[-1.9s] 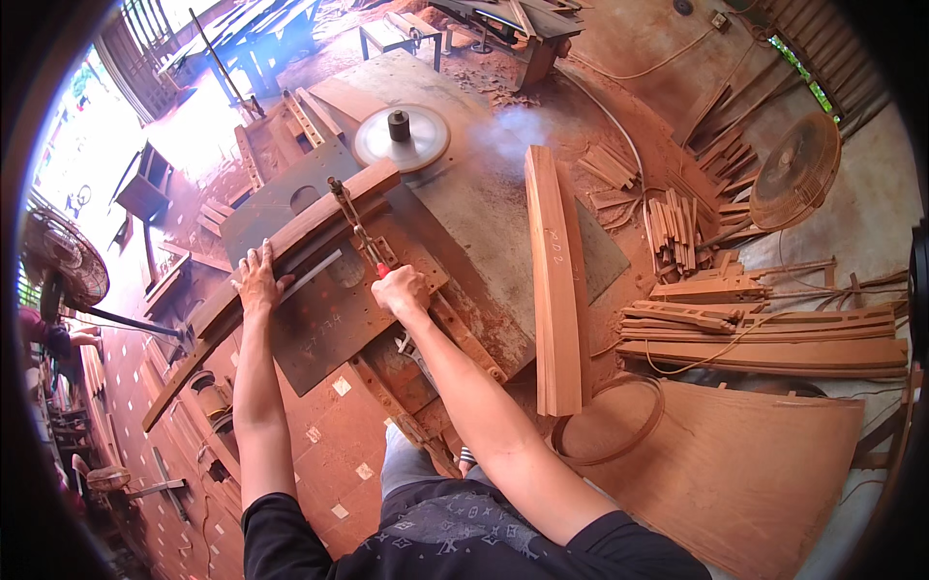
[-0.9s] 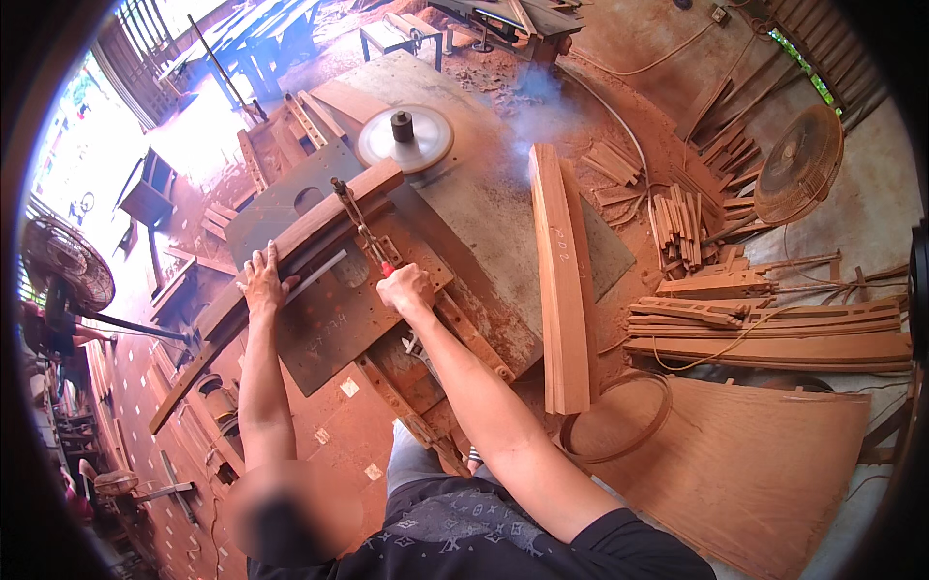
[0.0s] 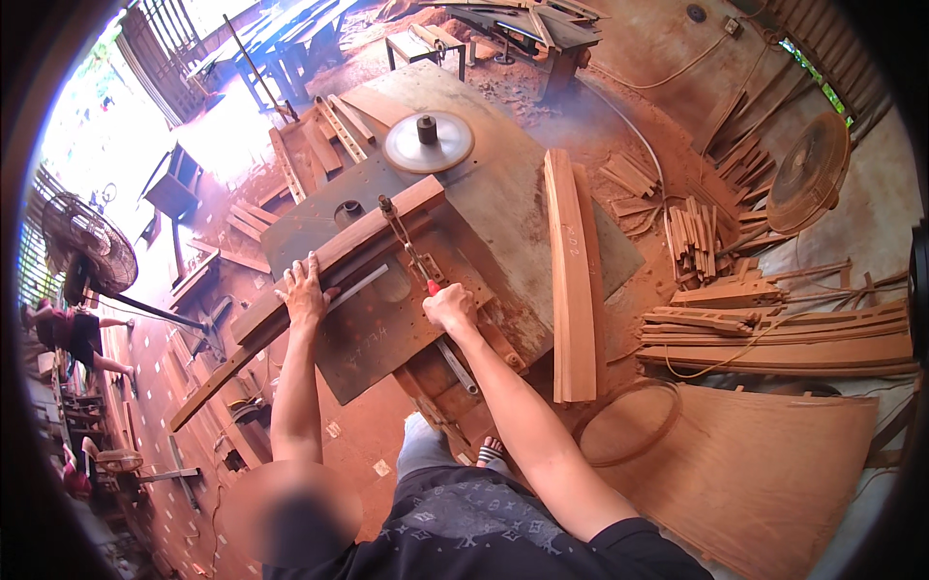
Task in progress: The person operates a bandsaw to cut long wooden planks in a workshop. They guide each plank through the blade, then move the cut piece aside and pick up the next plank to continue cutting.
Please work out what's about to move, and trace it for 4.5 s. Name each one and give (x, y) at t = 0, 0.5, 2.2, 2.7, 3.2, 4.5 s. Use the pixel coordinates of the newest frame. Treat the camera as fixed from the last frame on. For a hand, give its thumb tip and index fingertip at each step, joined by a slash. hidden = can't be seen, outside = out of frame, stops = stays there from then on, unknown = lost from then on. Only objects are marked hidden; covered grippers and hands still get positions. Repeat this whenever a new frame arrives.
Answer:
curved wooden plank: (334, 252) (324, 235) (321, 236) (320, 232) hidden (335, 259)
sliding metal saw carriage with guide arm: (385, 304) (373, 283) (369, 281) (368, 278) (368, 276) (385, 308)
toggle clamp with red handle: (420, 264) (404, 244) (399, 243) (398, 239) (397, 239) (426, 270)
left hand: (335, 293)/(311, 253) (323, 272)/(302, 233) stops
right hand: (430, 294)/(442, 306) (412, 269)/(425, 284) (409, 268)/(421, 281) (404, 274)/(430, 271) (403, 269)/(423, 271) (440, 303)/(453, 308)

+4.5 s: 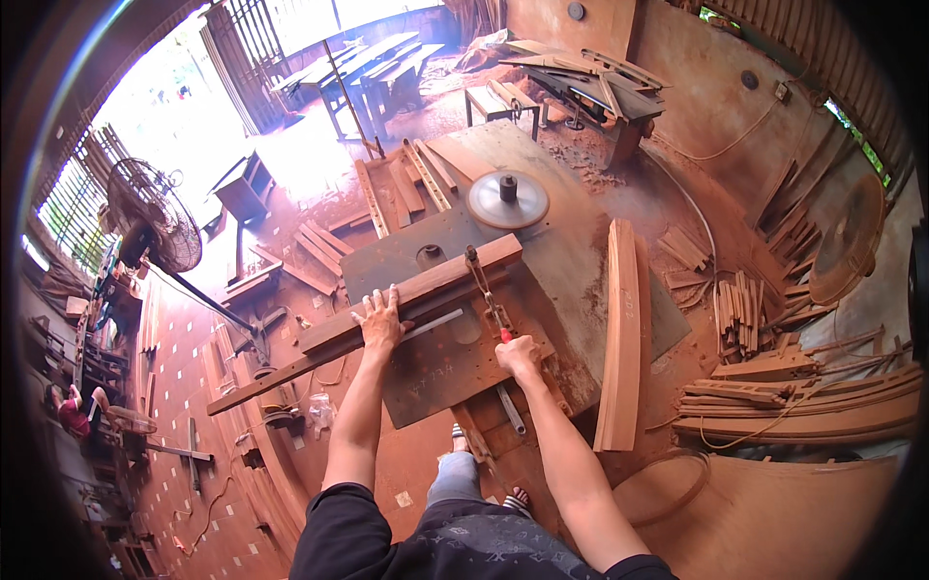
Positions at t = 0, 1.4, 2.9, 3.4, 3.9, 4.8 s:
curved wooden plank: (411, 290) (402, 260) (401, 252) (398, 246) (390, 239) (411, 310)
sliding metal saw carriage with guide arm: (451, 342) (441, 316) (433, 310) (430, 305) (422, 295) (462, 370)
toggle clamp with red handle: (495, 313) (477, 281) (470, 273) (467, 268) (457, 257) (508, 326)
left hand: (412, 326)/(392, 286) (398, 293)/(383, 255) (393, 288)/(379, 250) (391, 282)/(378, 245) (385, 272)/(371, 236) (413, 332)/(395, 314)
right hand: (503, 345)/(514, 352) (483, 307)/(493, 316) (471, 304)/(491, 306) (471, 291)/(481, 303) (464, 278)/(472, 290) (524, 348)/(529, 359)

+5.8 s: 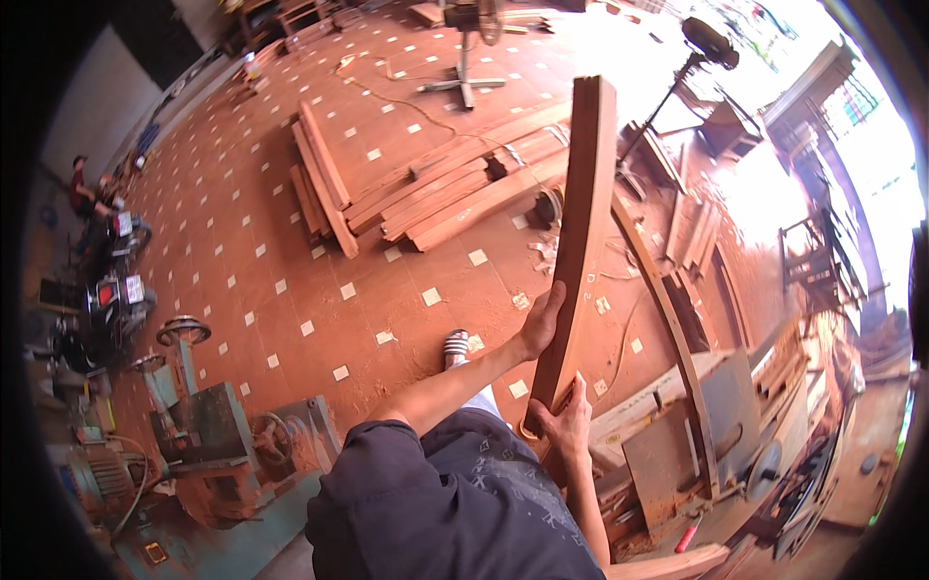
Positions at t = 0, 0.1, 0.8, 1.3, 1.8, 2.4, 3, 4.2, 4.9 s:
curved wooden plank: (578, 246) (529, 237) (352, 205) (346, 171) (330, 147) (332, 138) hidden hidden hidden
curved wooden plank: (668, 565) (668, 565) (668, 565) (668, 565) (668, 565) (668, 565) (668, 565) outside outside
left hand: (555, 282)/(582, 299) (516, 267)/(547, 283) (358, 242)/(369, 255) (325, 357)/(332, 367) (316, 323)/(322, 335) (288, 302)/(291, 313) (328, 263)/(327, 267) (485, 323)/(481, 314) outside
right hand: (532, 402)/(571, 369) (516, 388)/(550, 359) (389, 251)/(400, 257) (362, 207)/(378, 209) (343, 172)/(351, 167) (424, 225)/(430, 226) (488, 413)/(489, 414) outside outside/(557, 579)

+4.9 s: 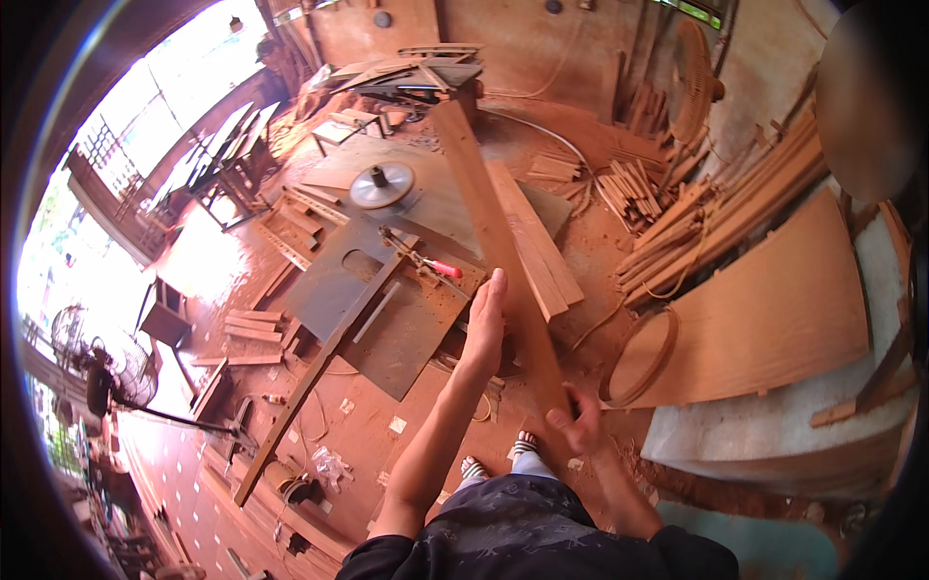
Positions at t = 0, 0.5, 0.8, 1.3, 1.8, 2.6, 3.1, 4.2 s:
curved wooden plank: (501, 261) (375, 334) (348, 359) (311, 327) (318, 305) (366, 278) stops
toggle clamp with red handle: (421, 261) (421, 261) (421, 261) (421, 261) (424, 266) (416, 271) (416, 274) (421, 282)
left hand: (494, 275)/(506, 283) (380, 354)/(374, 357) (357, 394)/(355, 391) (304, 370)/(308, 373) (324, 327)/(308, 322) (358, 310)/(345, 291) stops
right hand: (550, 415)/(551, 388) (435, 391)/(410, 333) (394, 325)/(350, 273) (368, 222)/(371, 174) (445, 282)/(447, 272) (434, 283)/(441, 277) (434, 287)/(441, 280) (442, 293)/(446, 285)

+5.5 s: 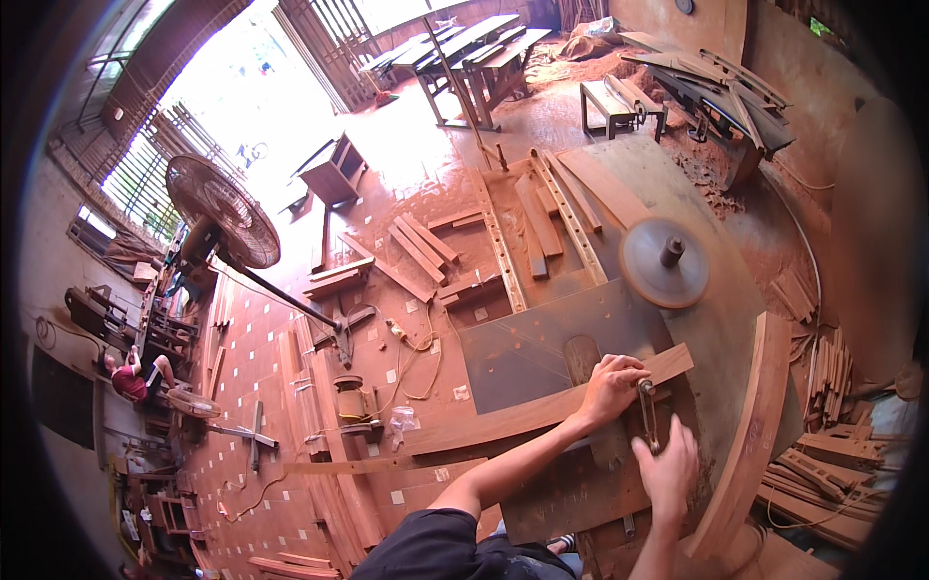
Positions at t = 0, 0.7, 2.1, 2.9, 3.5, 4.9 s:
curved wooden plank: (549, 410) (566, 406) (535, 348) (538, 348) (542, 338) hidden
sliding metal saw carriage with guide arm: (573, 435) (573, 435) (566, 407) (560, 403) (570, 398) (558, 388)
toggle clamp with red handle: (652, 432) (651, 445) (622, 391) (603, 379) (619, 378) (601, 364)
left hand: (644, 393)/(647, 371) (597, 432)/(597, 366) (533, 382)/(517, 336) (530, 384)/(519, 336) (533, 376)/(523, 329) unknown
right hand: (639, 446)/(677, 418) (649, 492)/(652, 490) (622, 427)/(624, 440) (598, 412)/(602, 432) (627, 405)/(626, 416) (597, 402)/(605, 413)

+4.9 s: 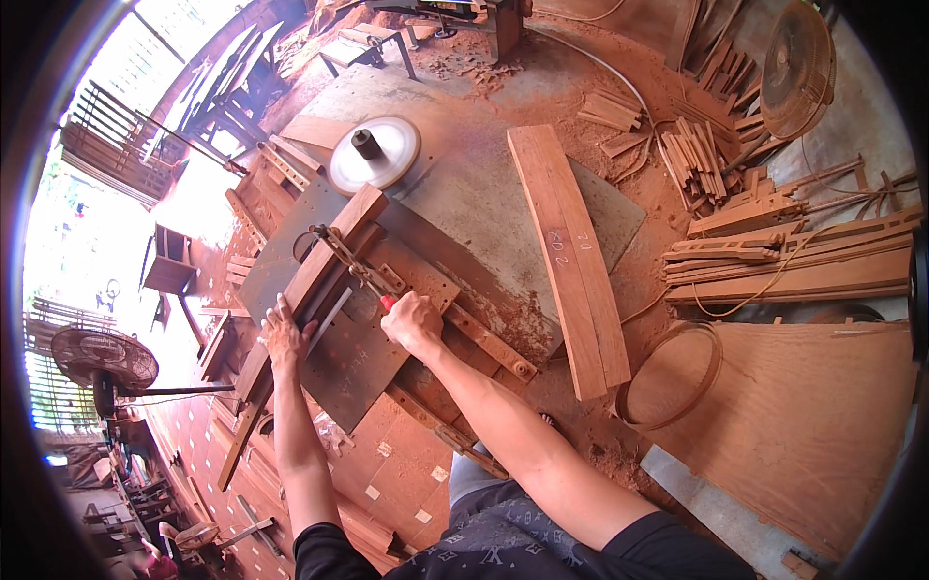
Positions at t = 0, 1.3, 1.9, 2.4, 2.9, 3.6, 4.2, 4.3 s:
curved wooden plank: hidden hidden (310, 304) (310, 309) (301, 290) (297, 287) (352, 225) (289, 295)
sliding metal saw carriage with guide arm: (350, 323) (346, 323) (360, 339) (358, 338) (349, 321) (335, 321) (386, 264) (327, 321)
toggle clamp with red handle: (367, 280) (365, 282) (385, 290) (385, 295) (372, 275) (348, 276) (400, 230) (329, 287)
right hand: (389, 312)/(404, 317) (388, 306)/(397, 316) (411, 325)/(425, 326) (412, 330)/(428, 331) (395, 310)/(410, 315) (372, 309)/(389, 315) (385, 291)/(399, 286) (363, 311)/(377, 304)

